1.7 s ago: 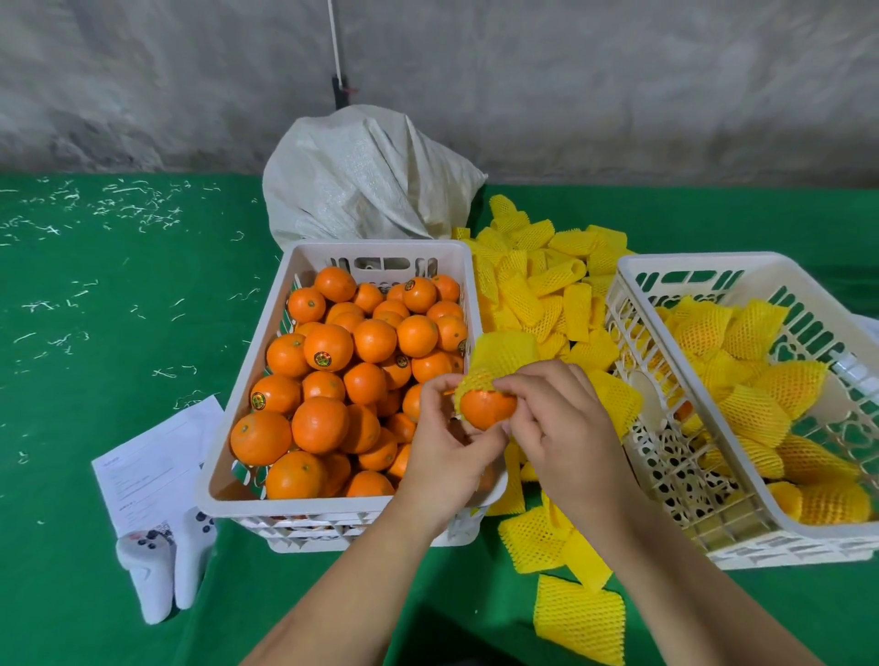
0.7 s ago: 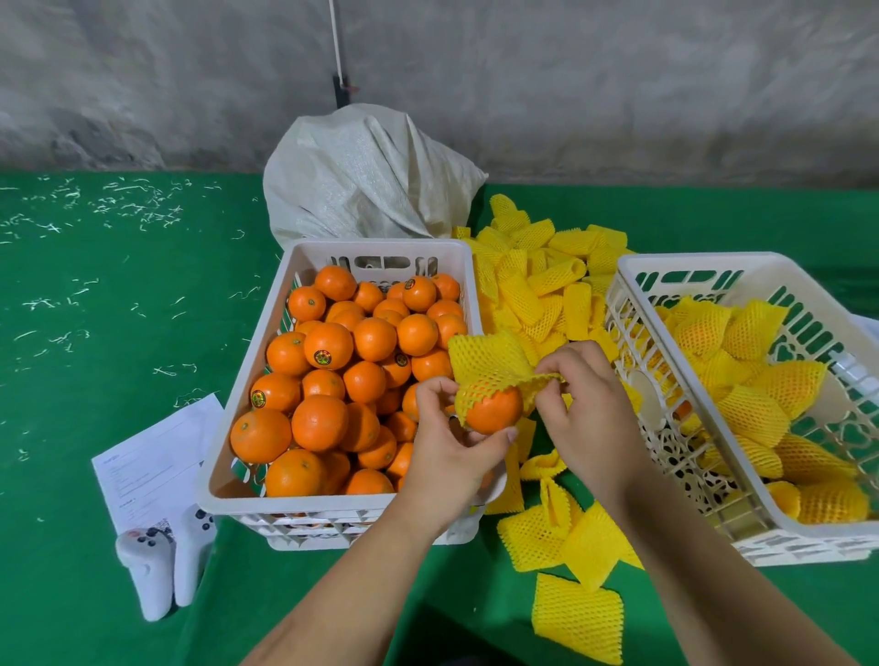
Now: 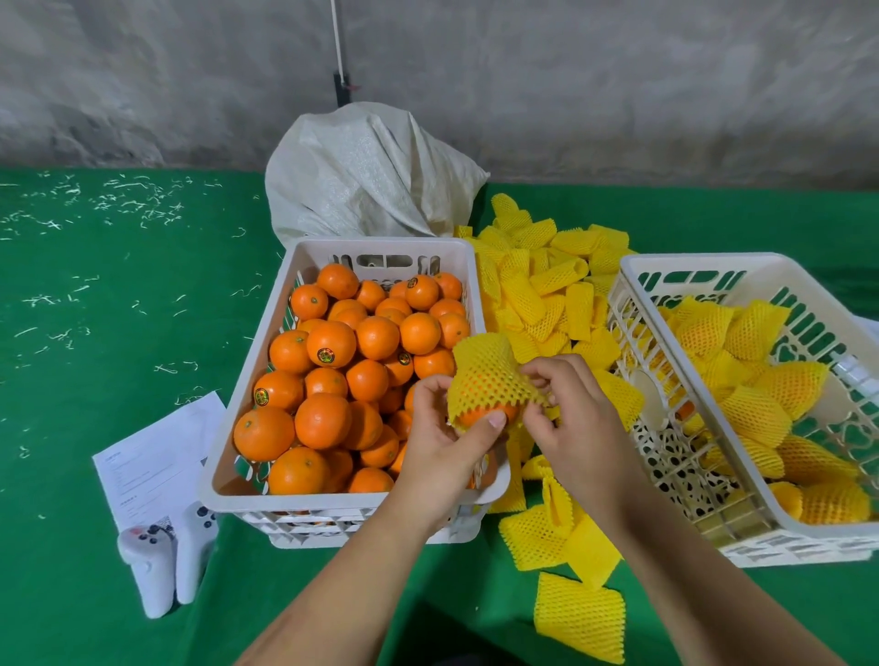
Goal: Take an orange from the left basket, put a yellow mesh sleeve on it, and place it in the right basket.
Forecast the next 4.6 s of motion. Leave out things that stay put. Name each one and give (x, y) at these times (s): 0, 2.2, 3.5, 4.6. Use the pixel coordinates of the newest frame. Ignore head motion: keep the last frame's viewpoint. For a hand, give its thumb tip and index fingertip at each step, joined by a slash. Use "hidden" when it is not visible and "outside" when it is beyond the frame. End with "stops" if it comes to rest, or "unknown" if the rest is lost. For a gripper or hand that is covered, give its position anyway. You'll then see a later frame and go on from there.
yellow mesh sleeve: hidden (539, 418) (498, 364) (473, 388)
left hand: (501, 412)/(463, 388) (427, 445)/(405, 457) (471, 411)/(459, 384) (470, 421)/(434, 370)
right hand: (535, 399)/(524, 369) (551, 413)/(537, 416) (493, 385)/(497, 388) (489, 414)/(498, 369)

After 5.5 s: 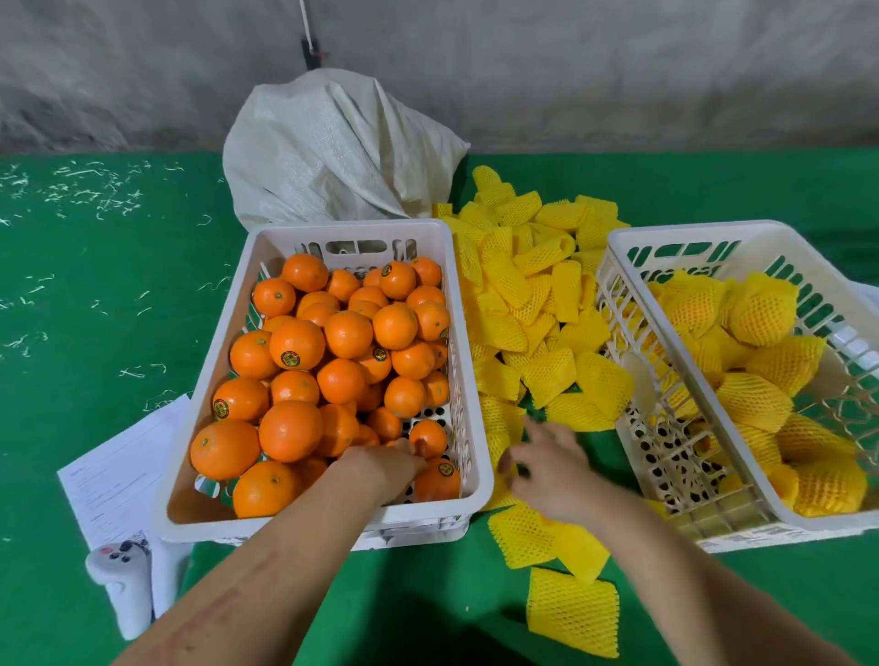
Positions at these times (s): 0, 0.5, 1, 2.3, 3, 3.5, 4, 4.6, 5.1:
white plastic basket of sleeved oranges: (749, 382) (749, 382) (749, 382) (749, 382) (749, 382) (749, 382) (749, 382) (749, 382) (785, 392)
orange: hidden hidden hidden (384, 408) (413, 406) (419, 400) (429, 395) (759, 346) hidden
yellow mesh sleeve: hidden hidden (501, 449) (416, 367) (417, 380) (417, 387) (429, 391) (760, 338) hidden
left hand: (424, 468)/(412, 459) (386, 483)/(408, 445) (408, 472)/(416, 440) (413, 402)/(367, 369) (435, 427)/(403, 368) (443, 425)/(397, 367) (433, 412)/(403, 359) (447, 416)/(454, 396) (459, 429)/(469, 416)
right hand: (507, 477)/(501, 472) (546, 484)/(540, 457) (511, 411)/(511, 403) (430, 402)/(429, 384) (443, 405)/(444, 378) (449, 413)/(447, 366) (390, 438)/(444, 358) (694, 371)/(781, 331) (683, 387)/(683, 387)

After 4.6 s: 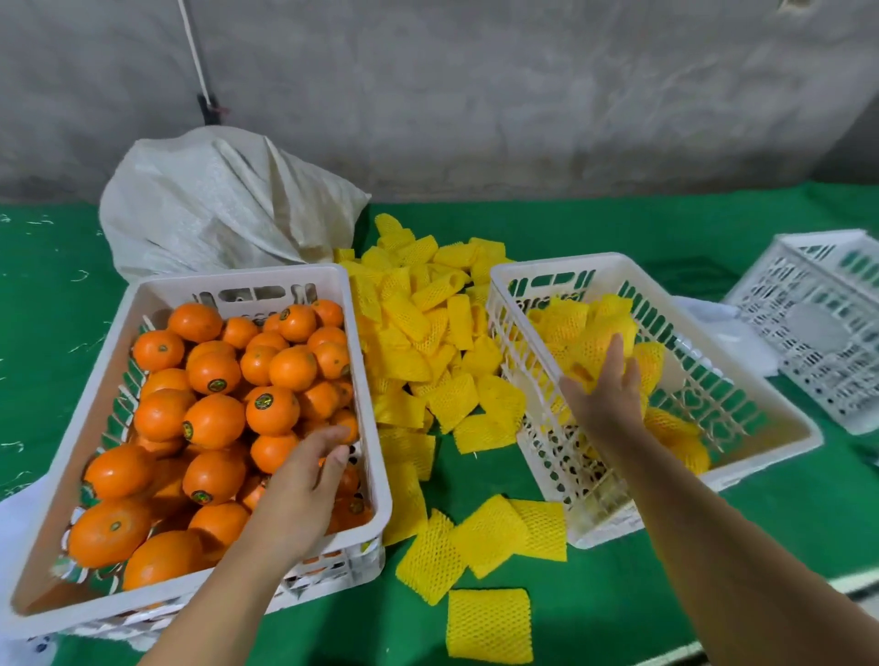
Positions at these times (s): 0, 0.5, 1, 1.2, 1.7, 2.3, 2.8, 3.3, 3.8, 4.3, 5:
white plastic basket of sleeved oranges: (639, 391) (630, 390) (588, 396) (592, 400) (578, 392) (587, 395) stops
orange: hidden (306, 474) (306, 474) (306, 474) (306, 474) (330, 488) (318, 459) (346, 470) (333, 487) (341, 472) (331, 446)
yellow mesh sleeve: hidden hidden hidden hidden hidden (406, 432) (396, 438) (407, 423) (387, 427) (393, 410) (355, 402)
left hand: (345, 446)/(352, 427) (359, 458)/(369, 444) (376, 472)/(375, 456) (375, 494)/(370, 435) (378, 511)/(372, 443) (315, 502)/(332, 457) (337, 453)/(323, 431) (362, 454)/(367, 428) (338, 469)/(360, 434) (356, 487)/(356, 426) (348, 473)/(317, 409)
right hand: (561, 378)/(618, 338) (557, 393)/(559, 394) (496, 408)/(501, 410) (492, 411)/(509, 396) (470, 445)/(463, 403) (413, 425)/(419, 397) (395, 431)/(390, 431) (422, 421)/(413, 416) (393, 430)/(390, 429) (394, 447)/(382, 431) (377, 445)/(369, 426)

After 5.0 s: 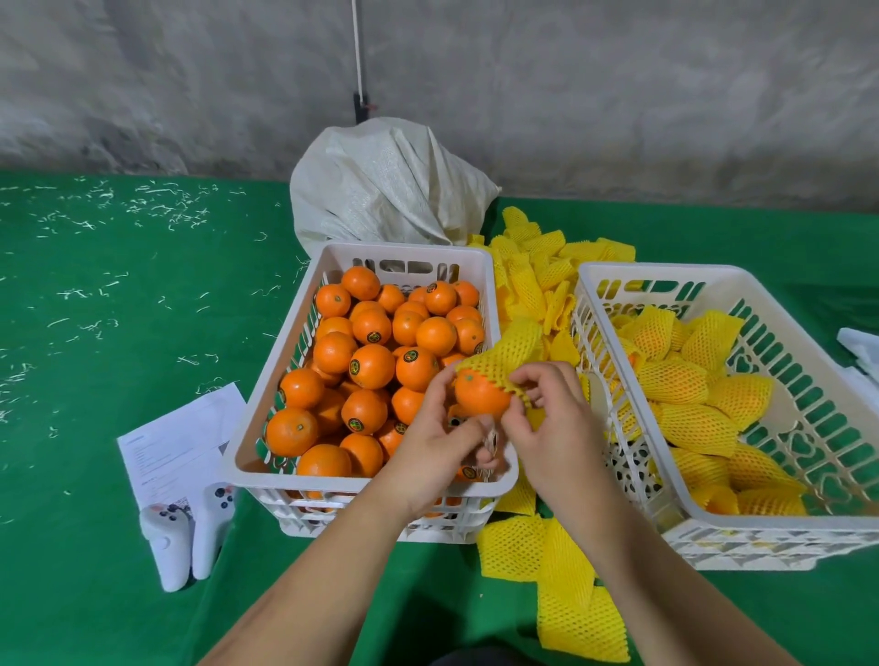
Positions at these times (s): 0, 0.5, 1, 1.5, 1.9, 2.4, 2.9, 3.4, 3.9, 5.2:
orange: (482, 389) (480, 382) (481, 372) (502, 398) (681, 356) (650, 376) stops
yellow mesh sleeve: (505, 356) (480, 366) (477, 374) (502, 397) (690, 347) (650, 374) stops
orange: (454, 368) (454, 368) (454, 368) (454, 368) (454, 368) (444, 376) (488, 412) (486, 411) (486, 410) (437, 418)
yellow mesh sleeve: hidden hidden hidden hidden hidden hidden hidden hidden (560, 393) (476, 365)
flat yellow mesh sleeve: (584, 625) (584, 625) (584, 625) (584, 625) (584, 625) (584, 625) (559, 628) (552, 589) hidden hidden
left hand: (492, 415)/(466, 360) (490, 405)/(464, 373) (493, 412)/(462, 375) (507, 446)/(482, 363) (455, 388)/(443, 336) (465, 391)/(438, 349) (511, 428)/(484, 375) (510, 423)/(484, 377) (510, 418)/(483, 374) (429, 380)/(460, 384)
right hand: (517, 399)/(514, 380) (503, 411)/(502, 369) (499, 412)/(490, 388) (480, 403)/(495, 364) (628, 369)/(707, 336) (607, 424)/(606, 395) (585, 621)/(530, 550) (533, 560)/(534, 525) (549, 407)/(579, 367) (476, 355)/(455, 396)

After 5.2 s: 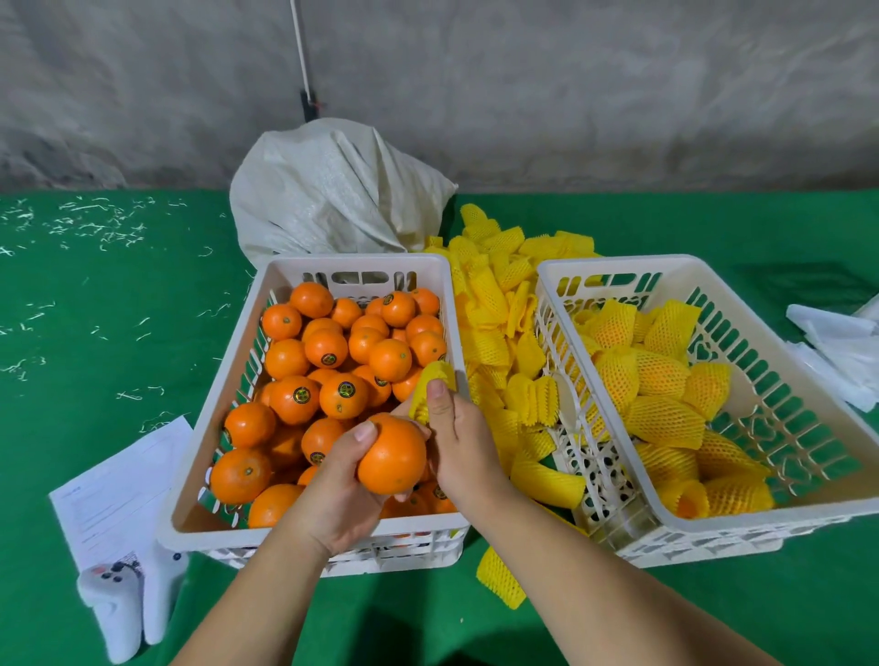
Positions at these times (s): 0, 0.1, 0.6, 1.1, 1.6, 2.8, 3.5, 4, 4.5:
orange: (391, 455) (392, 441) (400, 420) (373, 424) (375, 430) (373, 410) (361, 399) (401, 415) (426, 395)
yellow mesh sleeve: (433, 389) (429, 382) (419, 377) (389, 391) (386, 378) (377, 400) (362, 392) (401, 409) (426, 392)
left hand: (376, 419)/(415, 412) (378, 403)/(407, 400) (427, 457)/(396, 380) (410, 428)/(365, 386) (405, 440)/(363, 390) (398, 428)/(357, 386) (390, 420)/(331, 381) (407, 435)/(398, 390) (405, 448)/(421, 454)
right hand: (430, 380)/(414, 422) (414, 387)/(416, 423) (433, 399)/(419, 388) (407, 407)/(406, 390) (416, 417)/(412, 410) (419, 425)/(409, 408) (402, 419)/(408, 393) (377, 441)/(410, 378) (424, 395)/(428, 366)

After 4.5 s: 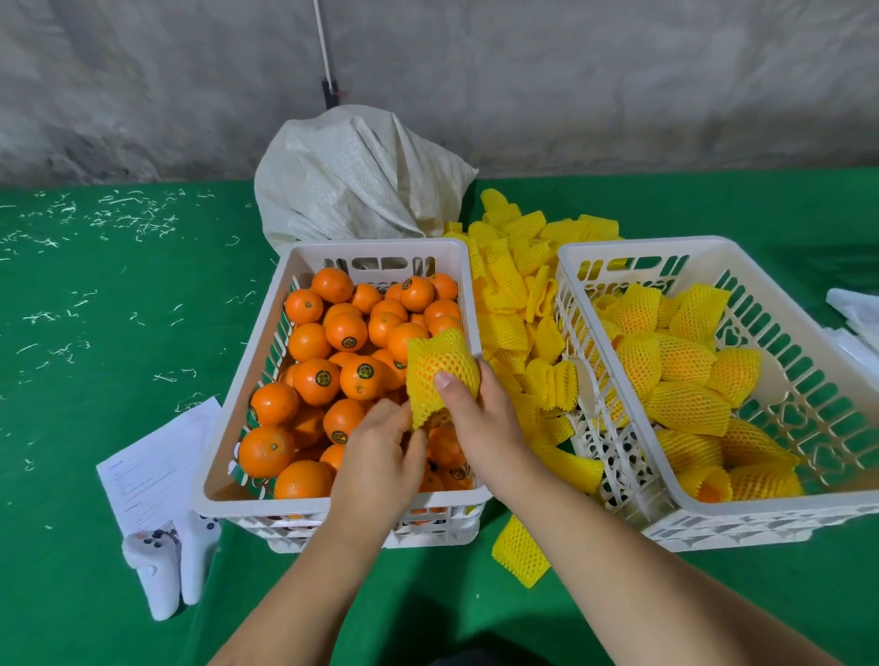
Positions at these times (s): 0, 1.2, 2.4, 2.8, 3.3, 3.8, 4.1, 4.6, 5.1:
orange: (442, 376) (684, 363) stops
yellow mesh sleeve: (442, 373) (684, 363) stops
orange: (364, 378) (436, 401) (527, 416) (488, 395) (498, 389) (506, 389) (530, 397) (628, 328) (618, 292)
yellow mesh sleeve: hidden (545, 406) (532, 369) (508, 370) (495, 377) (500, 380) (523, 393) (624, 326) (615, 292)
left hand: (421, 427)/(437, 432) (462, 415)/(433, 362) (542, 405)/(517, 376) (513, 403)/(483, 365) (512, 407)/(489, 383) (520, 414)/(492, 367) (534, 425)/(503, 374) (512, 396)/(497, 366) (454, 464)/(453, 413)
right hand: (438, 374)/(444, 347) (551, 431)/(533, 411) (557, 383)/(540, 368) (535, 403)/(525, 381) (539, 418)/(535, 374) (577, 402)/(554, 392) (580, 384)/(571, 355) (606, 332)/(661, 295) (578, 420)/(568, 395)

